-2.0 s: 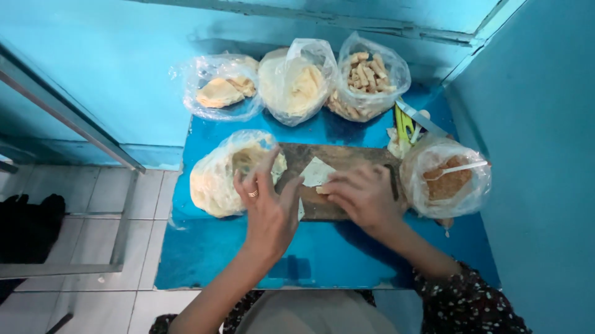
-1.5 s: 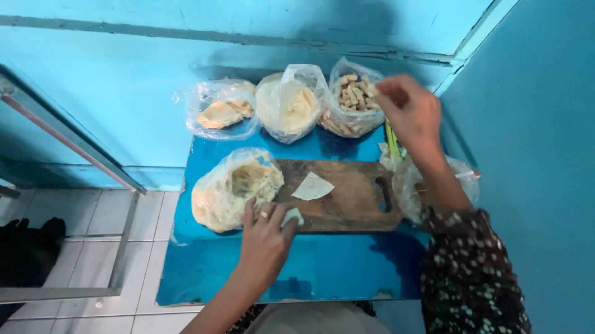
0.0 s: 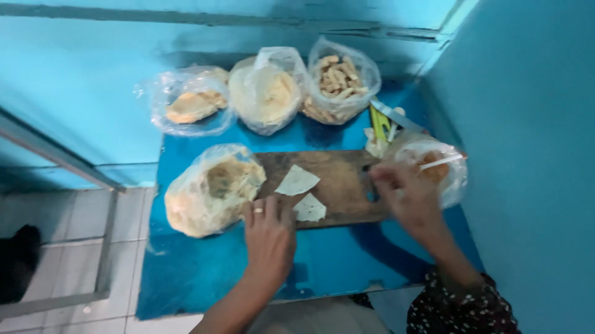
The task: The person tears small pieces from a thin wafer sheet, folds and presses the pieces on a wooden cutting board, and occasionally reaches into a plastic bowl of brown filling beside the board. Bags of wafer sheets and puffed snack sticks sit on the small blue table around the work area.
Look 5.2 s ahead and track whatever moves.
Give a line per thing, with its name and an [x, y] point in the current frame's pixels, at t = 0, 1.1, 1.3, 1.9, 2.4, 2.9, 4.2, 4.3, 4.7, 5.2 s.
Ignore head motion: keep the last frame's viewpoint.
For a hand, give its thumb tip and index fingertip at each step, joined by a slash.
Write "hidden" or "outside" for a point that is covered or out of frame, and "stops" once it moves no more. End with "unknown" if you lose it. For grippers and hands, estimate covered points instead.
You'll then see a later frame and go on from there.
thin wafer piece: [310, 209] [310, 209] [301, 207] [307, 211] [304, 212] [306, 213] [300, 208] stops
left hand: [291, 218]/[286, 205] [296, 219]/[293, 204] [298, 218]/[292, 203] [292, 224]/[285, 214] [292, 225]/[290, 220] [292, 223]/[297, 207] [293, 226]/[290, 217] [293, 221]/[290, 211] [294, 213]/[292, 197] [295, 212]/[293, 205]
right hand: [381, 183]/[379, 173] [348, 197]/[357, 175] [310, 218]/[309, 203] [331, 211]/[327, 190] [321, 212]/[318, 199] [322, 211]/[320, 196] [314, 232]/[312, 209] [311, 226]/[309, 209] [303, 214]/[303, 203] [305, 212]/[306, 202]

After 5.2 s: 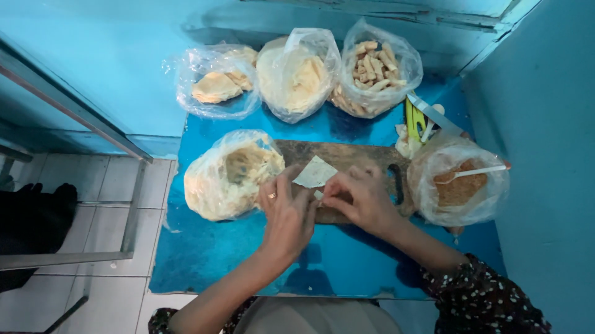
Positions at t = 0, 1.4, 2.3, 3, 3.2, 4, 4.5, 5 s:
thin wafer piece: [319, 197] [319, 190] [463, 147] hidden hidden hidden hidden [390, 186]
thin wafer piece: [315, 173] [315, 173] [315, 173] [322, 185] [320, 184] [312, 187] [314, 184] [320, 181]
left hand: [315, 203]/[314, 196] [304, 183]/[303, 169] [298, 188]/[309, 170] [311, 195]/[309, 188] [311, 195]/[307, 186] [293, 214]/[297, 205] [294, 212]/[296, 206] [314, 221]/[315, 209]
right hand: [326, 204]/[328, 194] [325, 189]/[323, 180] [466, 155]/[469, 125] [451, 160]/[457, 135] [392, 164]/[388, 141] [424, 201]/[432, 190] [413, 200]/[405, 176] [395, 192]/[400, 178]

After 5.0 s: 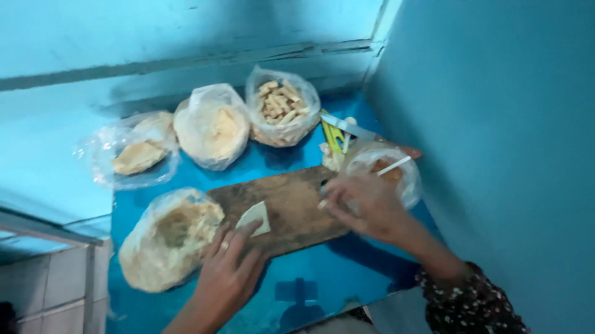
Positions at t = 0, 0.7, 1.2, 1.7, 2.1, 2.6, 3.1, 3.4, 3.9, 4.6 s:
thin wafer piece: [324, 203] [308, 212] hidden hidden hidden hidden hidden hidden hidden hidden
left hand: [265, 258]/[262, 247] [262, 249]/[260, 239] [271, 242]/[264, 222] [275, 235]/[271, 223] [253, 230]/[242, 221] [252, 226]/[242, 216] [256, 204]/[263, 200] [262, 206]/[260, 190] [256, 237]/[261, 193] [245, 234]/[231, 219]
right hand: [329, 207]/[329, 193] [316, 214]/[307, 196] [309, 111]/[305, 77] [373, 190]/[367, 178] [374, 190]/[375, 175] [275, 217]/[276, 194] [313, 163]/[313, 143] [310, 157]/[310, 139] [311, 159]/[312, 141] [258, 226]/[256, 216]

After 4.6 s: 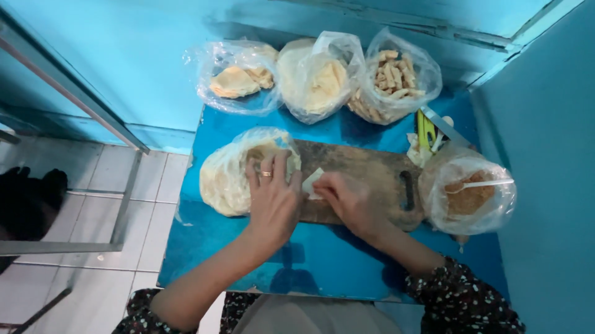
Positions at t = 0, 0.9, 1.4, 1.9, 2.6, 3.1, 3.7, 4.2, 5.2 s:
thin wafer piece: [313, 185] [326, 186] [324, 185] [320, 183] [327, 185] [330, 185] [322, 182] [323, 182] [320, 172]
left hand: [304, 194]/[296, 175] [303, 199]/[308, 190] [302, 190]/[313, 167] [298, 192]/[312, 166] [309, 192]/[317, 165] [313, 192]/[327, 165] [314, 196]/[314, 187] [312, 199]/[311, 188] [314, 182]/[314, 172]
right hand: [318, 191]/[321, 181] [472, 186]/[487, 177] [446, 201]/[449, 179] [332, 194]/[338, 175] [350, 190]/[357, 177] [345, 191]/[345, 179] [341, 189]/[338, 180] [335, 197]/[332, 184] [324, 178]/[328, 168]

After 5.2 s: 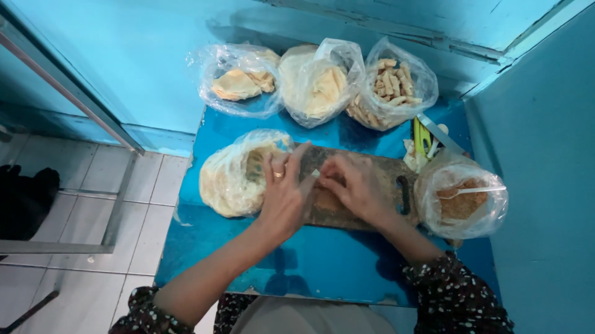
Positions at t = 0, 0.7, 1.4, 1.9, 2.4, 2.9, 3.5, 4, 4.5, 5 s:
thin wafer piece: [316, 176] [319, 180] [319, 177] [322, 171] [333, 175] [333, 171] hidden hidden hidden hidden
stack of triangular wafer sheets: [235, 85] [235, 85] [235, 85] [235, 85] [235, 85] [235, 85] [235, 85] [233, 87] [277, 89] [315, 188]
clear bag of cut wafer sheets: [238, 80] [238, 80] [238, 80] [238, 80] [238, 80] [238, 80] [238, 80] [238, 80] [252, 74] [245, 86]
left hand: [310, 186]/[310, 176] [308, 196]/[311, 178] [309, 182]/[316, 155] [296, 167]/[317, 148] [318, 182]/[325, 158] [316, 184]/[318, 166] [191, 207]/[172, 192] [211, 213]/[188, 201] [215, 203]/[200, 190] [284, 166]/[283, 139]
right hand: [321, 182]/[324, 172] [323, 187]/[331, 172] [326, 177]/[327, 165] [335, 167]/[330, 144] [339, 173]/[332, 145] [342, 172]/[338, 146] [356, 161]/[339, 145] [234, 87]/[232, 87] [284, 83]/[279, 81] [322, 199]/[316, 173]

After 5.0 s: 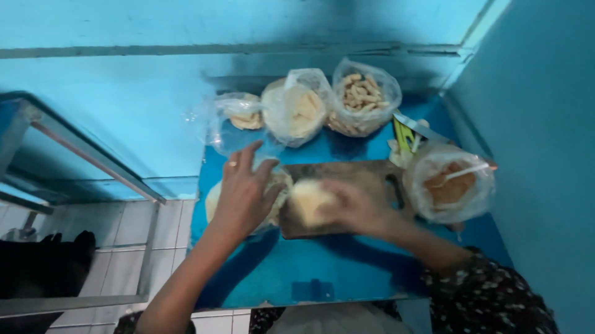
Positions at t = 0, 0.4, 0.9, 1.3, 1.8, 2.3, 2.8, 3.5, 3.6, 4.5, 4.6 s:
stack of triangular wafer sheets: [311, 202] [399, 183] [380, 194] [370, 202] [317, 216] [369, 190] [355, 188] [362, 186] [362, 186] [361, 198] [361, 200]
left hand: [279, 187]/[274, 163] [275, 187]/[273, 181] [248, 228]/[249, 220] [256, 205]/[244, 211] [258, 230]/[266, 210] [238, 208]/[231, 210] [258, 218]/[252, 217] [282, 239]/[272, 230] [283, 244]/[265, 229] [288, 245]/[278, 235] [285, 248]/[276, 238]
right hand: [321, 211]/[312, 188] [395, 186]/[398, 159] [379, 194]/[381, 170] [369, 205]/[369, 182] [321, 213]/[317, 193] [368, 190]/[372, 162] [357, 174]/[355, 146] [277, 185]/[280, 162] [275, 185]/[279, 159] [364, 201]/[360, 173] [361, 203]/[364, 185]

